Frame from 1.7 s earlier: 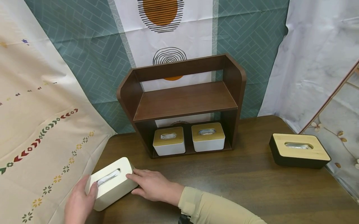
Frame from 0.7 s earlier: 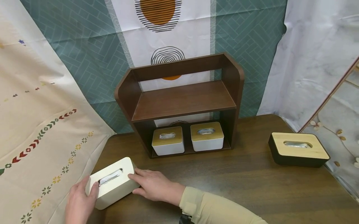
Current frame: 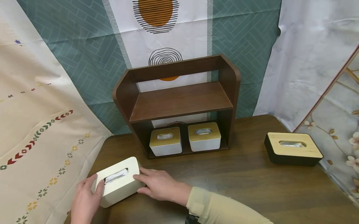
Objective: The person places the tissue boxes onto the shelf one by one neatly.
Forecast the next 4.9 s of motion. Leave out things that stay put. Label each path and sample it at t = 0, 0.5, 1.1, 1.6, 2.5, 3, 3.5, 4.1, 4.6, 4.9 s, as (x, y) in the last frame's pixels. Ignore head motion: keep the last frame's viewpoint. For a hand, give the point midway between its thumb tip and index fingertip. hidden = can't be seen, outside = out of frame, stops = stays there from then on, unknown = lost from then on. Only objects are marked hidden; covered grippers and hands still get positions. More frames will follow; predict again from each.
cream white tissue box: (118, 181) (125, 179) (134, 176) (142, 174) (156, 170) (164, 168) stops
left hand: (96, 178) (104, 175) (114, 172) (123, 168) (137, 164) (147, 160) (149, 160) (147, 165) (147, 167) (147, 169)
right hand: (134, 185) (141, 184) (149, 183) (158, 182) (171, 179) (179, 177) (182, 174) (182, 171) stops

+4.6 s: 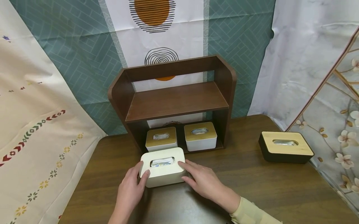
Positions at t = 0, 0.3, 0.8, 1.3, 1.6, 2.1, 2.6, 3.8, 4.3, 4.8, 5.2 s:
cream white tissue box: (163, 167) (163, 167) (163, 167) (163, 167) (163, 167) (163, 165) (162, 161) (157, 131) (156, 112) (155, 101) (152, 97)
left hand: (143, 167) (144, 170) (146, 172) (146, 172) (146, 172) (145, 170) (143, 167) (132, 137) (131, 115) (131, 101) (129, 96)
right hand: (179, 171) (179, 170) (179, 169) (178, 169) (179, 169) (180, 167) (181, 162) (182, 132) (179, 110) (176, 96) (171, 91)

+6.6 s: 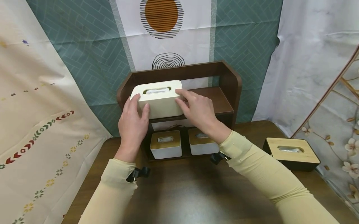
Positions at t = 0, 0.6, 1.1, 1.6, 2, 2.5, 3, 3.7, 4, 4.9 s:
left hand: (141, 100) (141, 100) (143, 100) (143, 101) (142, 105) (145, 114) (155, 123) (179, 134) (188, 137) (217, 147)
right hand: (174, 95) (174, 95) (174, 95) (175, 95) (177, 98) (182, 108) (191, 120) (216, 133) (227, 136) (256, 138)

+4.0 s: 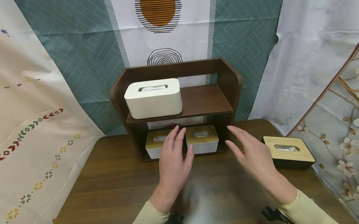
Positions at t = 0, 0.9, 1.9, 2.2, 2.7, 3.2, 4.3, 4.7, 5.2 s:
left hand: (187, 137) (216, 148) (236, 152) (240, 152) (245, 153) (251, 154) (267, 155) (267, 157) (268, 159)
right hand: (226, 136) (255, 138) (283, 140) (290, 140) (294, 141) (299, 143) (302, 148) (302, 149) (303, 150)

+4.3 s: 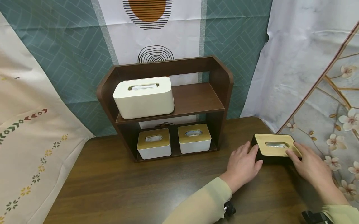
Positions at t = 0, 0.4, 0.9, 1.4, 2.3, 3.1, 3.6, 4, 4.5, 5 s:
black tissue box with wooden lid: (277, 149) (277, 149) (277, 150) (277, 149) (270, 151) (266, 152) (264, 153) (264, 153) stops
left hand: (258, 153) (258, 154) (259, 156) (261, 157) (258, 157) (253, 158) (249, 157) stops
right hand: (291, 145) (291, 146) (292, 147) (291, 147) (285, 151) (281, 153) (278, 155) (276, 157) (277, 158) (278, 159)

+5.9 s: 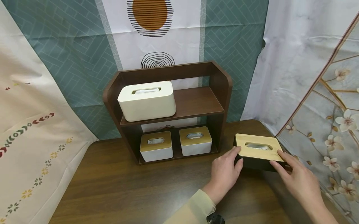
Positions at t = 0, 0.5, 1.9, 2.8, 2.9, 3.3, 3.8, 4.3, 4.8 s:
black tissue box with wooden lid: (259, 151) (257, 149) (234, 137) (212, 119) (210, 118) (205, 112) (202, 108) (200, 106) (200, 104)
left hand: (240, 153) (238, 151) (214, 144) (190, 128) (188, 125) (185, 117) (182, 113) stops
right hand: (274, 156) (274, 155) (254, 144) (231, 124) (229, 121) (222, 113) (218, 108) (216, 105) (216, 104)

